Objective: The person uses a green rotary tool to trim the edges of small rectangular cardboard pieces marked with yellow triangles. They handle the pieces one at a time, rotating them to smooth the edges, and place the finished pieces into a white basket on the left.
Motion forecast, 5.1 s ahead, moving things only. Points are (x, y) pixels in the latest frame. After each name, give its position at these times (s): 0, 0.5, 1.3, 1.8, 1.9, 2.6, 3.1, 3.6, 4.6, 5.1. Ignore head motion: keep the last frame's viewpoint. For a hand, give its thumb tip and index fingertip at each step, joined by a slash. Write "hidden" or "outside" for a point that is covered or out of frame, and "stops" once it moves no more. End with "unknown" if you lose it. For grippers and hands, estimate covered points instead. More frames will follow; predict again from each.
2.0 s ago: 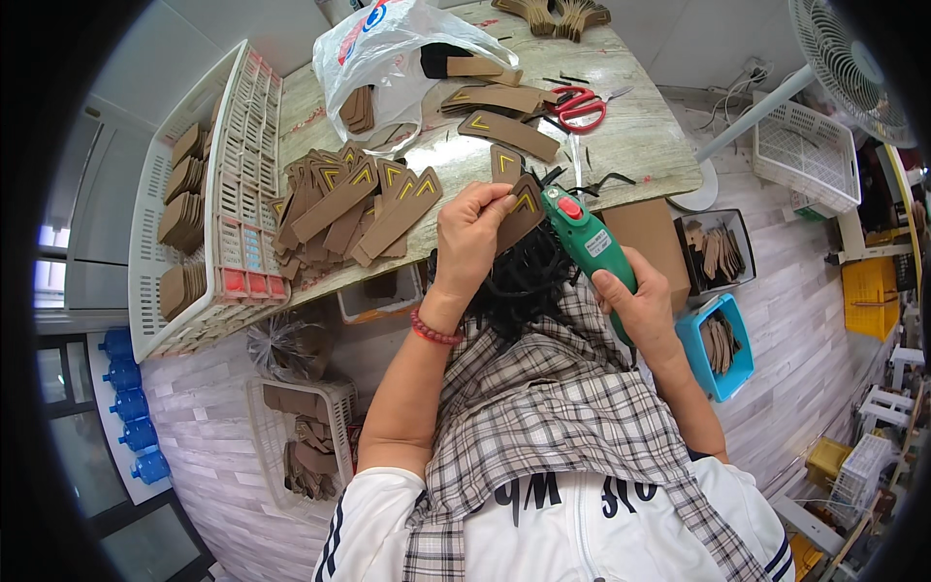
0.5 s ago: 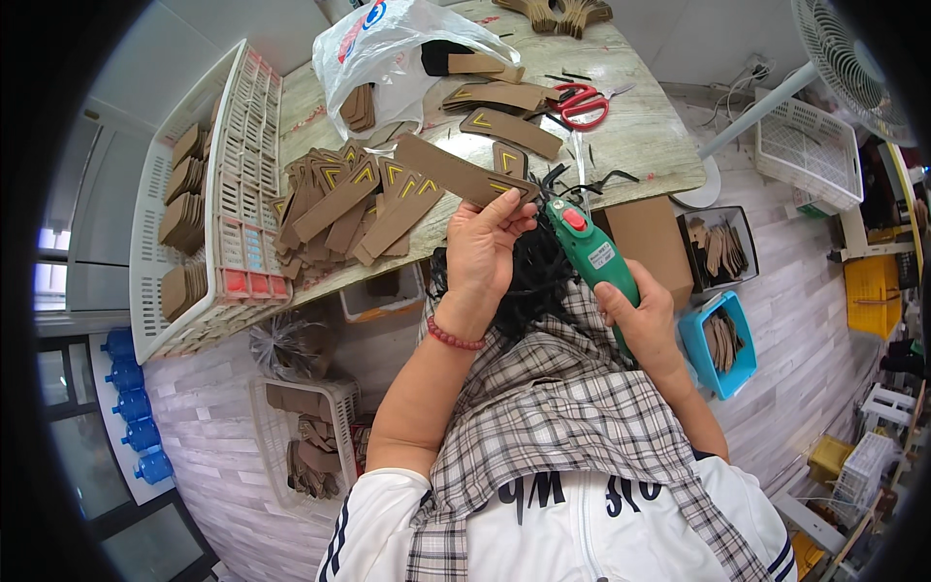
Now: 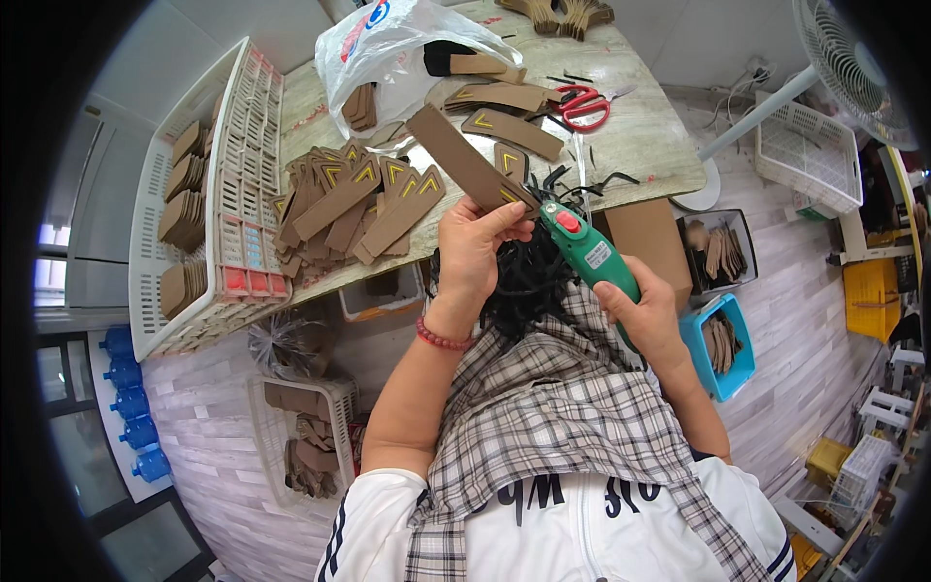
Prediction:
green rotary cutting tool: (592, 255) (603, 245) (592, 247) (601, 241) (602, 239) (601, 244) (605, 240) (601, 245) (622, 246) (616, 245)
brown strip with yellow chevron: (465, 163) (369, 226) stops
brown strip with yellow chevron: (511, 166) (512, 169) (529, 199) (543, 214) (544, 218) (517, 197) (529, 209) (440, 178) hidden hidden
brown strip with yellow chevron: (515, 132) (515, 132) (515, 132) (515, 132) (515, 132) (515, 132) (515, 132) (515, 132) (513, 128) (451, 171)
left hand: (507, 199)/(506, 193) (510, 163)/(483, 157) (500, 169)/(501, 165) (522, 183)/(523, 182) (525, 185)/(528, 185) (510, 172)/(518, 168) (525, 191)/(530, 185) (449, 168)/(440, 154) (477, 141)/(457, 134) (429, 129)/(423, 123)
right hand: (597, 286)/(600, 268) (604, 273)/(606, 266) (595, 274)/(597, 269) (603, 268)/(603, 261) (604, 266)/(604, 259) (606, 272)/(604, 259) (609, 268)/(606, 257) (603, 274)/(604, 263) (620, 274)/(618, 266) (612, 273)/(613, 259)

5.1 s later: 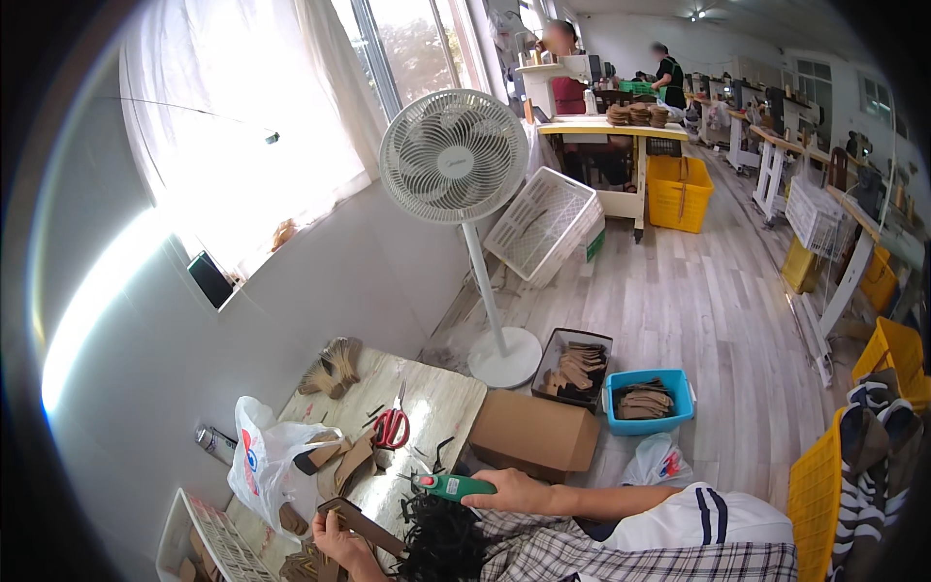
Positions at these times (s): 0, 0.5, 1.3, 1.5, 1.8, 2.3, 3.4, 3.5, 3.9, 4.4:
green rotary cutting tool: (460, 487) (455, 505) (468, 502) (467, 499) (466, 495) (462, 493) (463, 493) (462, 493) (461, 494) (480, 481)
brown strip with yellow chevron: (364, 525) (416, 536) (412, 513) (416, 512) (420, 510) (424, 519) (417, 520) (417, 520) (361, 540) (356, 551)
left hand: (334, 511)/(328, 510) (381, 528)/(384, 523) (388, 509)/(387, 508) (392, 506)/(392, 505) (398, 503)/(399, 504) (406, 504)/(406, 504) (413, 506)/(414, 503) (413, 507)/(415, 504) (343, 522)/(332, 513) (357, 465)/(353, 455)
right hand: (468, 503)/(472, 492) (464, 518)/(472, 508) (480, 515)/(483, 503) (479, 512)/(482, 502) (476, 508)/(479, 500) (473, 505)/(476, 498) (474, 506)/(476, 497) (474, 506)/(476, 497) (475, 506)/(475, 498) (488, 492)/(492, 485)

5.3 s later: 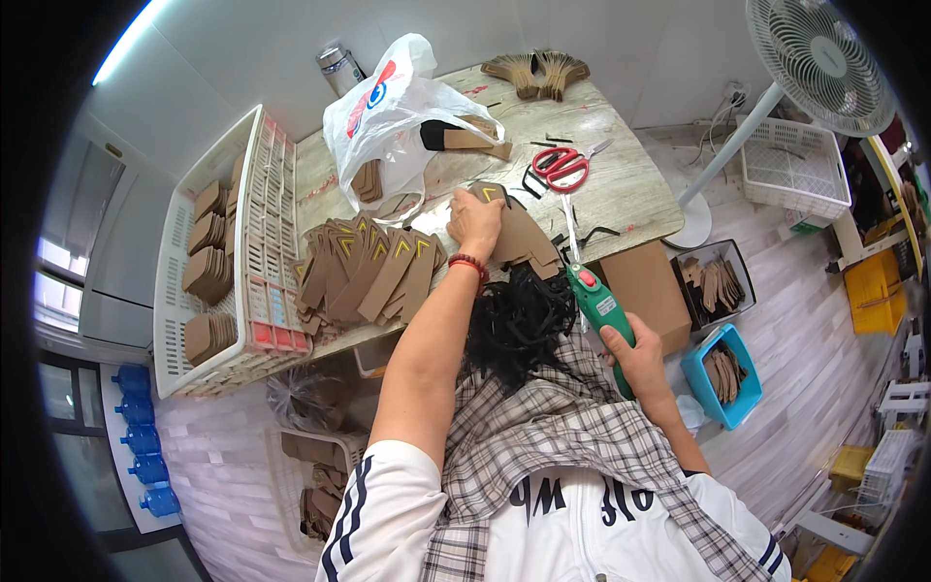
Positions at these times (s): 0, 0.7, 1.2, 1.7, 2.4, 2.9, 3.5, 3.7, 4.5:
green rotary cutting tool: (601, 307) (589, 290) (584, 290) (591, 289) (591, 292) (593, 290) (602, 286) (598, 294) (588, 312)
brown strip with yellow chevron: (518, 226) (496, 215) (520, 246) (537, 259) (515, 257) (523, 261) (500, 240) (473, 214) (463, 226)
left hand: (501, 201)/(467, 197) (483, 197)/(484, 194) (502, 218)/(502, 219) (523, 231)/(522, 232) (512, 238)/(520, 232) (521, 247)/(527, 242) (496, 229)/(496, 226) (453, 231)/(456, 227) (507, 252)/(503, 243)
right hand: (604, 329)/(605, 326) (589, 315)/(592, 309) (585, 314)/(588, 307) (591, 314)/(593, 307) (593, 317)/(595, 308) (595, 315)/(595, 306) (602, 312)/(602, 302) (599, 319)/(600, 309) (592, 337)/(593, 325)

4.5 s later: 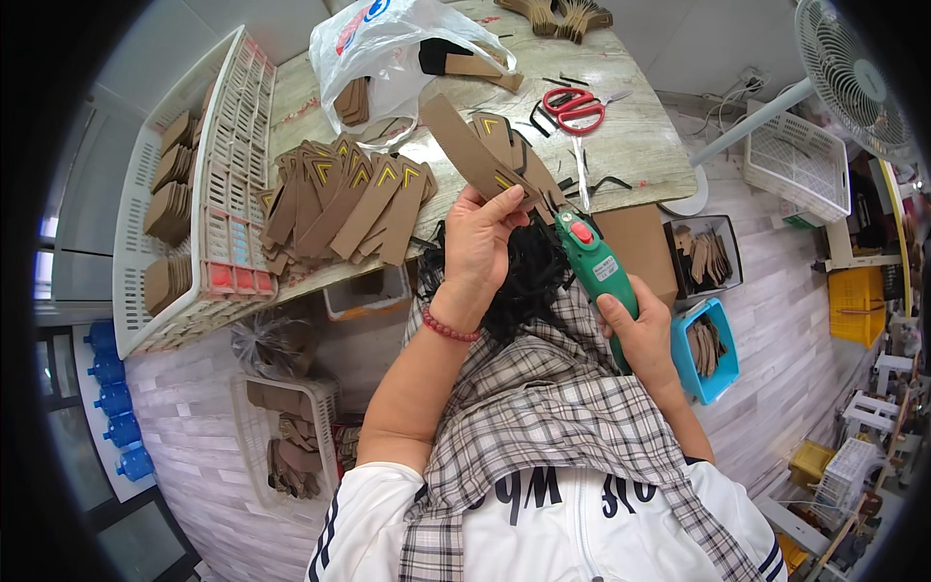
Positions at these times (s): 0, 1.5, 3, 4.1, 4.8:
green rotary cutting tool: (598, 268) hidden (587, 225) (604, 228) (602, 231)
brown strip with yellow chevron: (470, 151) (460, 154) (355, 187) stops
brown strip with yellow chevron: (496, 141) (496, 141) (501, 154) (537, 201) (528, 179)
left hand: (514, 189)/(510, 178) (517, 188)/(510, 180) (484, 122)/(483, 121) (530, 170)/(526, 167) (518, 163)/(522, 157)

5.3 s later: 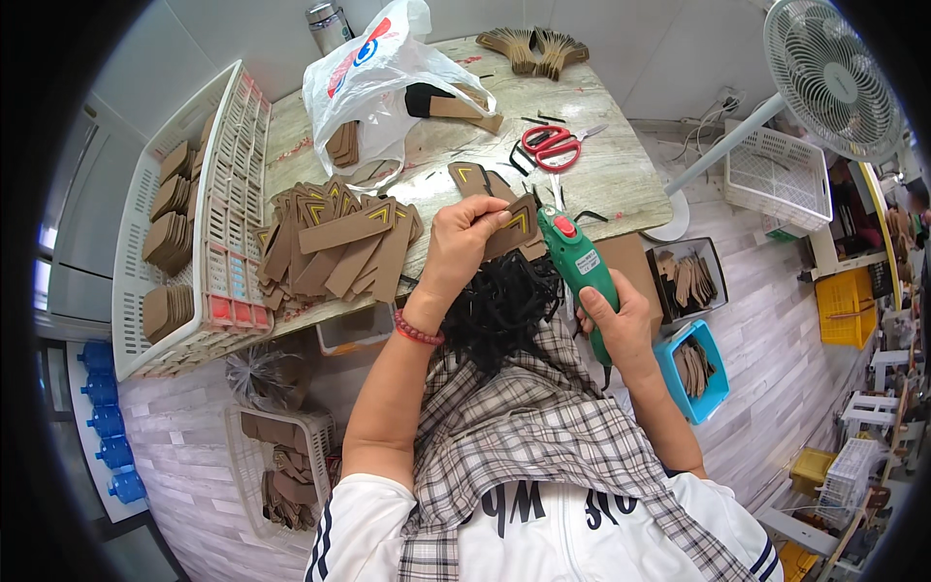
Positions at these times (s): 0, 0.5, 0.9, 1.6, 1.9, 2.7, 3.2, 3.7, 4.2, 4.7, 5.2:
green rotary cutting tool: (580, 262) (583, 273) (578, 291) (575, 290) (573, 290) (574, 279) (564, 265) (569, 267) stops
brown strip with yellow chevron: (512, 230) (460, 176) (456, 202) (471, 194) (478, 199) (355, 233) stops
brown strip with yellow chevron: (470, 180) (470, 180) (470, 180) hidden hidden (480, 200) (473, 195) (512, 223) (525, 245) (502, 224) (509, 235)
left hand: (504, 214)/(506, 211) (433, 200)/(434, 200) (494, 227)/(494, 226) (502, 233)/(505, 229) (509, 240)/(512, 236) (476, 177)/(439, 171) (458, 174)/(458, 170) (491, 192)/(487, 194) (510, 212)/(507, 213) (496, 205)/(499, 198) (507, 221)/(510, 214)
right hand: (581, 290)/(580, 280) (584, 299)/(585, 288) (580, 318)/(584, 304) unknown

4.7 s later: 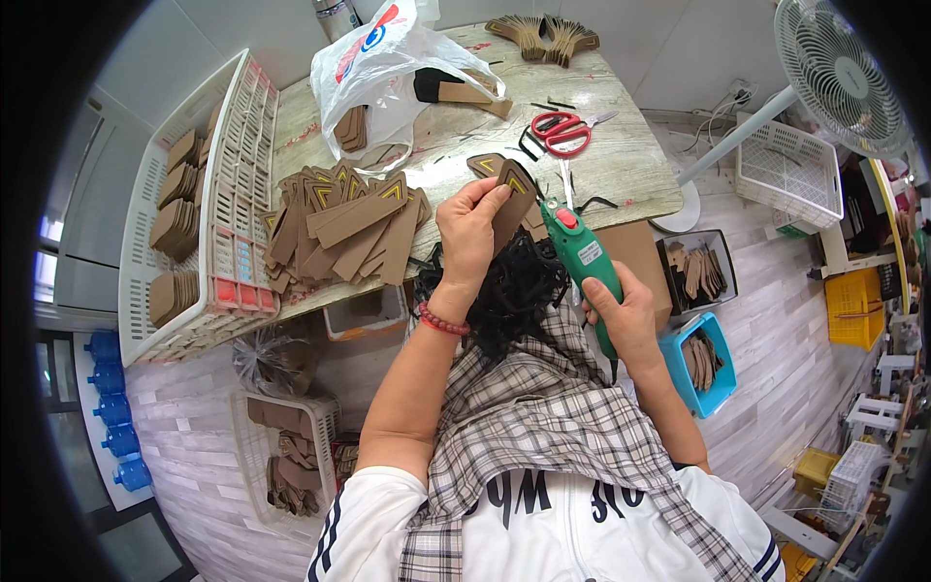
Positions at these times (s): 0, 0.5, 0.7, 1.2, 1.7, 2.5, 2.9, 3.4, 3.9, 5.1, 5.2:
green rotary cutting tool: (585, 253) (585, 251) (587, 250) (593, 261) (584, 274) (581, 268) (568, 252) (593, 253) (581, 256) (578, 245) (578, 243)
brown strip with yellow chevron: (511, 208) (517, 218) (517, 224) (458, 209) (475, 170) (486, 178) (479, 180) (357, 212) stops
brown strip with yellow chevron: (486, 166) (486, 166) (486, 166) (486, 166) (486, 166) (486, 166) (486, 166) (486, 166) (511, 182) (506, 224) (506, 225)
left hand: (504, 188)/(508, 182) (515, 204)/(518, 198) (517, 209)/(518, 207) (484, 210)/(489, 213) (506, 207)/(512, 204) (518, 217)/(524, 215) (504, 215)/(508, 211) (506, 172)/(459, 143) (486, 168)/(463, 140) (502, 180)/(503, 183) (503, 181)/(504, 184)
right hand: (587, 279)/(585, 268) (586, 280)/(586, 269) (590, 280)/(589, 268) (592, 287)/(593, 280) (587, 306)/(595, 286) (583, 300)/(591, 280) (573, 283)/(579, 269) (596, 279)/(597, 275) (582, 280)/(585, 274) (579, 272)/(581, 263) (579, 271)/(581, 263)

